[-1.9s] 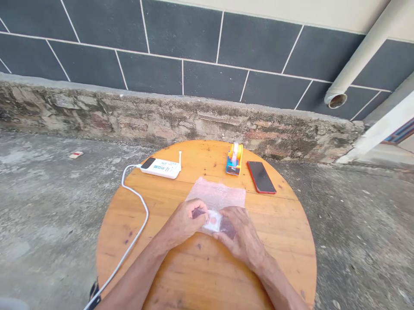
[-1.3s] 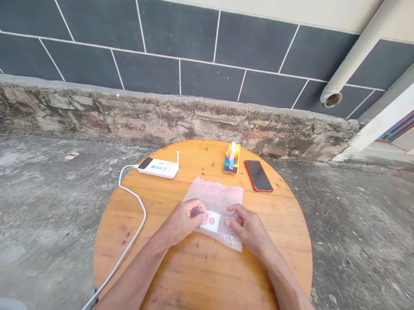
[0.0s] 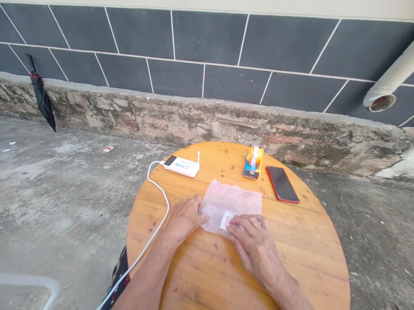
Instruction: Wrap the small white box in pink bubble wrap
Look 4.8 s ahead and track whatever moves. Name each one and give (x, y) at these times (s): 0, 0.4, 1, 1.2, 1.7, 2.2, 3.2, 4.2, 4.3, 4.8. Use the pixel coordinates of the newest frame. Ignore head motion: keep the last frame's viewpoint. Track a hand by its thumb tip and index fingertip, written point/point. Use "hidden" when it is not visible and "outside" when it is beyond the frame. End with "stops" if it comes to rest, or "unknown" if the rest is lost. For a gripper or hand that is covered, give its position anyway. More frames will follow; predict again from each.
small white box with red logo: (228, 221) (228, 220) (227, 222) (226, 222) (227, 222) (226, 221) (228, 224) (233, 229) stops
pink bubble wrap sheet: (231, 208) (231, 208) (232, 208) (232, 208) (235, 207) (235, 206) (239, 209) (239, 212) (238, 212) (239, 215)
left hand: (204, 215)/(200, 213) (203, 210)/(200, 214) (212, 210)/(210, 213) (215, 212)/(213, 214) (218, 219)/(218, 220) (219, 215)/(219, 217) (221, 230)/(232, 228) (223, 232)/(235, 239) (221, 234)/(237, 239) (225, 230)/(232, 242)
right hand: (236, 233)/(227, 231) (237, 234)/(225, 227) (237, 234)/(225, 226) (236, 234)/(225, 227) (235, 233)/(225, 227) (235, 232)/(224, 227) (239, 235)/(231, 226) (241, 239)/(236, 220) (241, 239)/(235, 220) (253, 237)/(249, 219)

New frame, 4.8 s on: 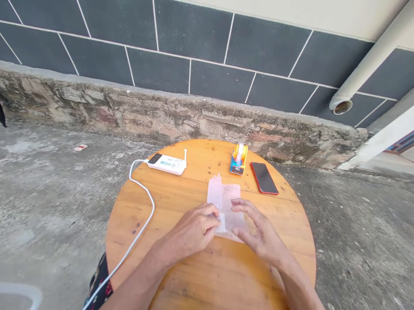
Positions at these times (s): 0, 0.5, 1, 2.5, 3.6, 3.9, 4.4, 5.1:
pink bubble wrap sheet: (225, 208) (225, 210) (225, 210) (217, 201) (217, 208) (217, 208) (219, 207) (217, 210)
left hand: (212, 223)/(218, 234) (211, 226)/(217, 234) (211, 228)/(222, 234) (211, 226)/(229, 204) (217, 220)/(218, 220) (214, 225)/(218, 225) stops
right hand: (237, 227)/(234, 211) (242, 231)/(242, 234) (238, 221)/(240, 232) (222, 222)/(218, 206) (225, 236)/(221, 204) (234, 219)/(225, 203) (230, 200)/(223, 201) (224, 200)/(215, 198)

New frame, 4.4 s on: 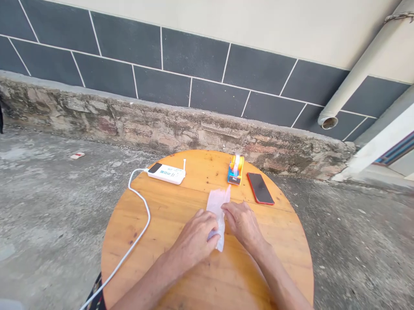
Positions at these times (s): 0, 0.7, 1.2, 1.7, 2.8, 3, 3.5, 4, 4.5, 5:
right hand: (228, 210)/(221, 211) (222, 210)/(213, 208) (226, 221)/(215, 220) (227, 216)/(217, 212) (233, 217)/(224, 215) (231, 220)/(223, 219) (228, 256)/(221, 223) (226, 246)/(216, 228) (227, 248)/(215, 229) (220, 249)/(215, 233)

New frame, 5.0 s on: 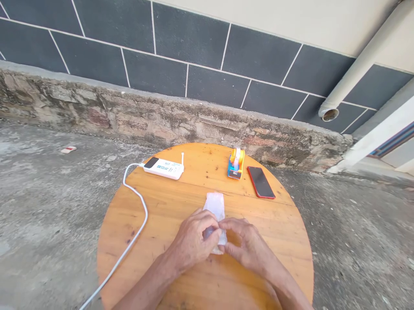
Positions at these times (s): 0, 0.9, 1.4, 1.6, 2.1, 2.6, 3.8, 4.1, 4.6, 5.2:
small white box with red logo: (214, 235) (216, 228) (215, 228) (216, 227) (215, 220) (214, 220) (214, 224) stops
left hand: (216, 230)/(220, 235) (210, 234)/(219, 223) (210, 233)/(220, 223) (210, 233)/(218, 215) (209, 223)/(215, 207) (208, 219)/(215, 205) (207, 222)/(212, 213) (206, 222)/(211, 212) (208, 222)/(207, 201) (211, 223)/(207, 199)
right hand: (222, 246)/(217, 230) (221, 228)/(221, 226) (216, 243)/(215, 228) (216, 237)/(214, 226) (215, 222)/(216, 225) (212, 215)/(211, 214) (226, 214)/(222, 215) (221, 212)/(219, 207) (223, 210)/(220, 203) (220, 205)/(219, 193)

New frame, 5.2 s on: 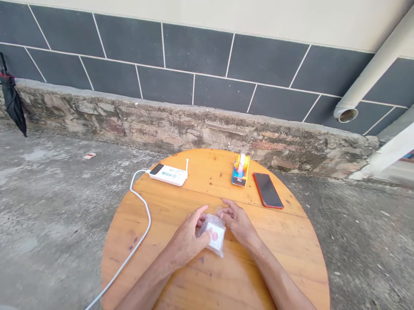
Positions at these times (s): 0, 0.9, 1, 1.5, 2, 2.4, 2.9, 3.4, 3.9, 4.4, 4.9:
left hand: (210, 233)/(208, 207) (211, 234)/(217, 225) (212, 234)/(216, 225) (212, 233)/(215, 224) (212, 231)/(215, 221) (212, 232)/(215, 222) (211, 231)/(215, 222) (211, 230)/(213, 220) (211, 240)/(209, 204) (209, 241)/(219, 212) (208, 241)/(221, 227)
right hand: (221, 214)/(221, 201) (220, 210)/(221, 207) (220, 210)/(221, 208) (221, 223)/(215, 216) (226, 225)/(213, 225) (226, 229)/(214, 235) (235, 223)/(221, 219) (223, 249)/(215, 224) (223, 245)/(215, 221) (221, 247)/(215, 219) (219, 252)/(217, 225)

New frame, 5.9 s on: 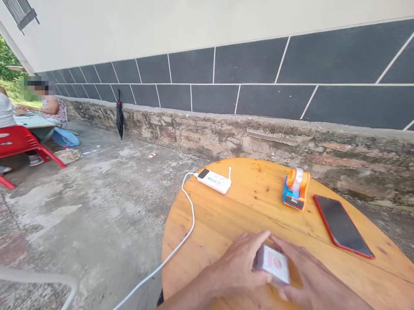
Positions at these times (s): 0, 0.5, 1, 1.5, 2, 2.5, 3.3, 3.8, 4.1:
left hand: (273, 285)/(272, 234) (259, 274)/(266, 231) (257, 276)/(266, 232) (253, 270)/(273, 242) (253, 271)/(274, 250) (252, 271)/(272, 245) (257, 271)/(265, 233) (253, 274)/(265, 233) (240, 257)/(250, 252)
right hand: (280, 285)/(265, 239) (281, 285)/(269, 234) (289, 301)/(273, 240) (287, 296)/(271, 249) (286, 292)/(271, 254) (298, 254)/(288, 248) (298, 266)/(287, 255) (285, 304)/(270, 250) (301, 306)/(282, 256)

